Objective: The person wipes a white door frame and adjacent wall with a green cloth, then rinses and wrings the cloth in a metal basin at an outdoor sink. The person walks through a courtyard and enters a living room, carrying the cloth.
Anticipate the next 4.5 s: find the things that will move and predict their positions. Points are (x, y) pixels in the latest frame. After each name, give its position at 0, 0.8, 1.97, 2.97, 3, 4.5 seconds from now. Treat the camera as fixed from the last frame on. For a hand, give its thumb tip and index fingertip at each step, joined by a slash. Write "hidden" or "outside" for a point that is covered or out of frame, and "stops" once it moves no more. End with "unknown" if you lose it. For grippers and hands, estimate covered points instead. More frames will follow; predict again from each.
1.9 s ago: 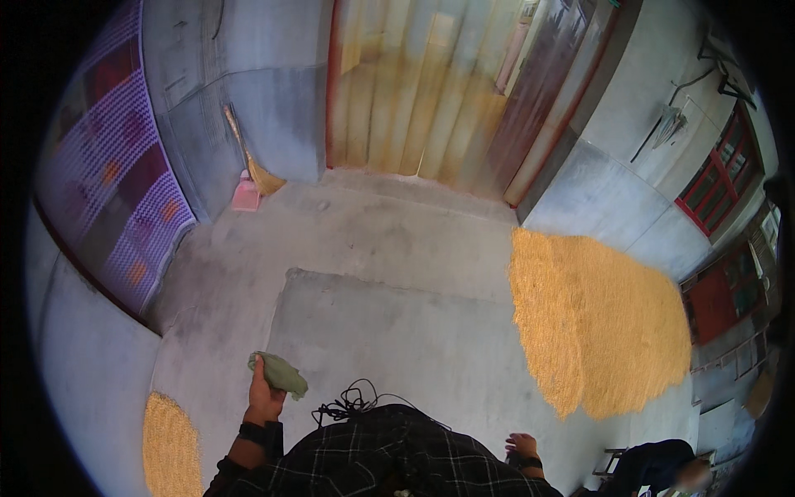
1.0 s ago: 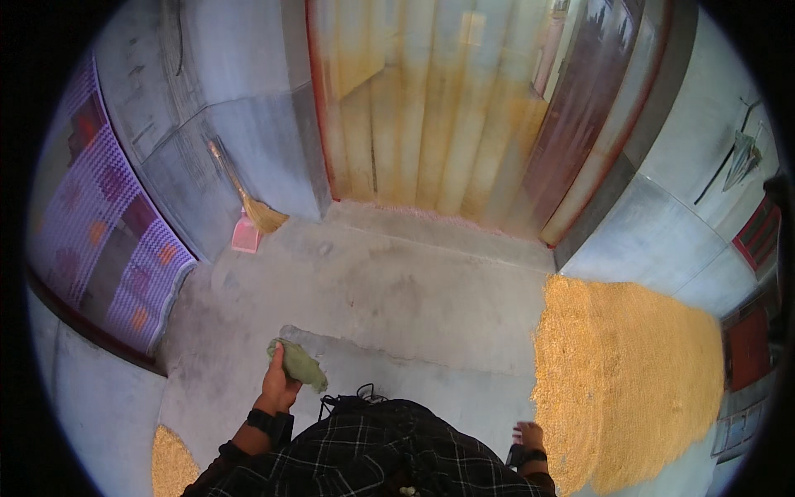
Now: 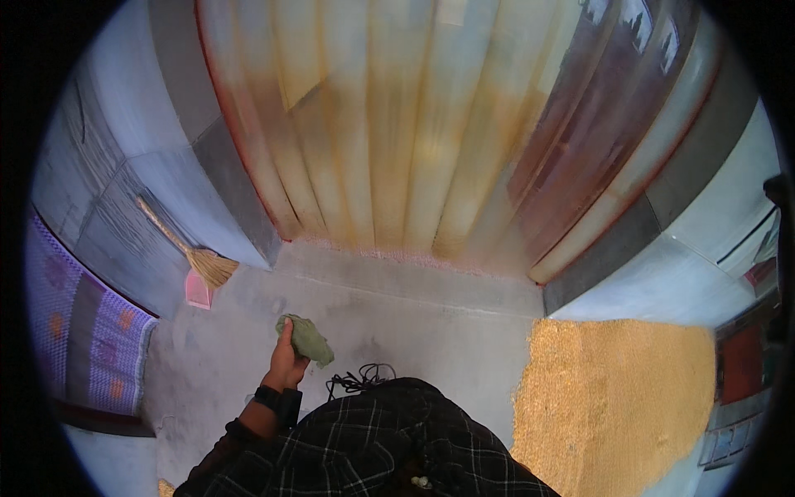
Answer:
green cloth: (307, 339) (346, 231) (380, 126) (386, 96) (387, 95) (399, 59)
translucent plastic strip curtain: (435, 134) (435, 134) (300, 122) (322, 92) (322, 92) hidden
left hand: (285, 320)/(306, 321) (330, 212)/(341, 222) (366, 115)/(370, 121) (372, 89)/(377, 94) (373, 88)/(379, 93) (391, 54)/(394, 58)
right hand: (507, 463)/(504, 461) (449, 178)/(448, 172) (549, 111)/(560, 105) (533, 154)/(536, 161) (530, 154)/(532, 161) (490, 104)/(490, 108)

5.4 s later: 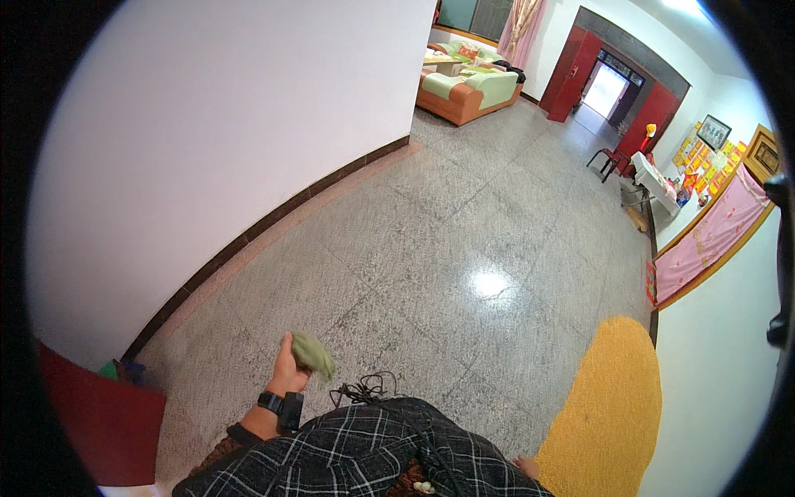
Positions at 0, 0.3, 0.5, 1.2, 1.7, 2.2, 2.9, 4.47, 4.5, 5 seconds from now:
green cloth: (312, 354) (342, 305) (363, 286) (410, 232) (416, 198) (425, 180) (444, 146) (449, 95) (448, 94) (442, 84)
left hand: (285, 333)/(303, 335) (321, 284)/(335, 289) (342, 266)/(356, 271) (394, 215)/(400, 222) (400, 183)/(407, 190) (413, 164)/(415, 173) (434, 135)/(436, 141) (441, 87)/(444, 92) (440, 86)/(444, 91) (435, 78)/(438, 82)
right hand: (516, 456)/(513, 458) (523, 444)/(520, 447) (529, 421)/(525, 425) (557, 330)/(554, 332) (559, 326)/(554, 330) (554, 318)/(556, 319) (546, 207)/(543, 211) (523, 140)/(522, 145) (523, 140)/(522, 145) (521, 147)/(522, 149)

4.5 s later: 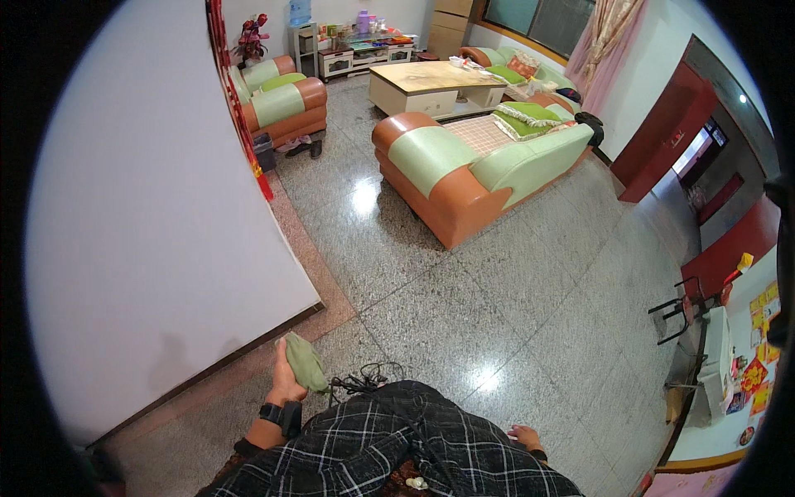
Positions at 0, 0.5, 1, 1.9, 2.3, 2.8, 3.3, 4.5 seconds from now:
green cloth: (304, 362) (322, 283) (343, 227) (312, 170) (308, 151) (311, 126) (297, 118) (300, 81)
left hand: (281, 338)/(301, 337) (303, 258)/(319, 263) (329, 206)/(338, 212) (302, 158)/(308, 162) (297, 139)/(304, 144) (302, 116)/(307, 121) (286, 109)/(292, 115) (292, 72)/(297, 79)
right hand: (515, 426)/(512, 425) (516, 411)/(518, 408) (522, 312)/(519, 316) (466, 191)/(465, 196) (461, 176)/(459, 182) (446, 152)/(444, 158) (425, 132)/(423, 137) (403, 118)/(401, 124)

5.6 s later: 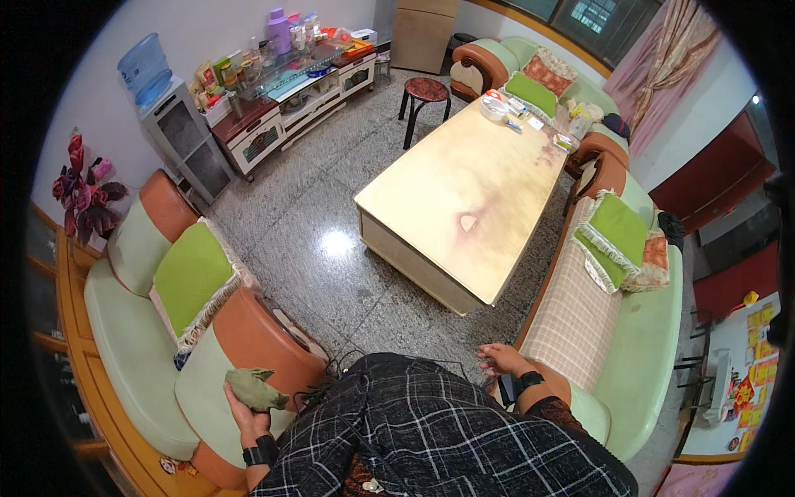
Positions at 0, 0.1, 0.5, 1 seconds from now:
green cloth: (255, 389) (253, 374) (241, 299) (237, 253)
left hand: (223, 383)/(240, 372) (222, 365)/(239, 355) (213, 288)/(229, 283) (214, 244)/(228, 242)
right hand: (485, 348)/(479, 348) (486, 342)/(480, 343) (469, 287)/(465, 290) (436, 219)/(433, 226)

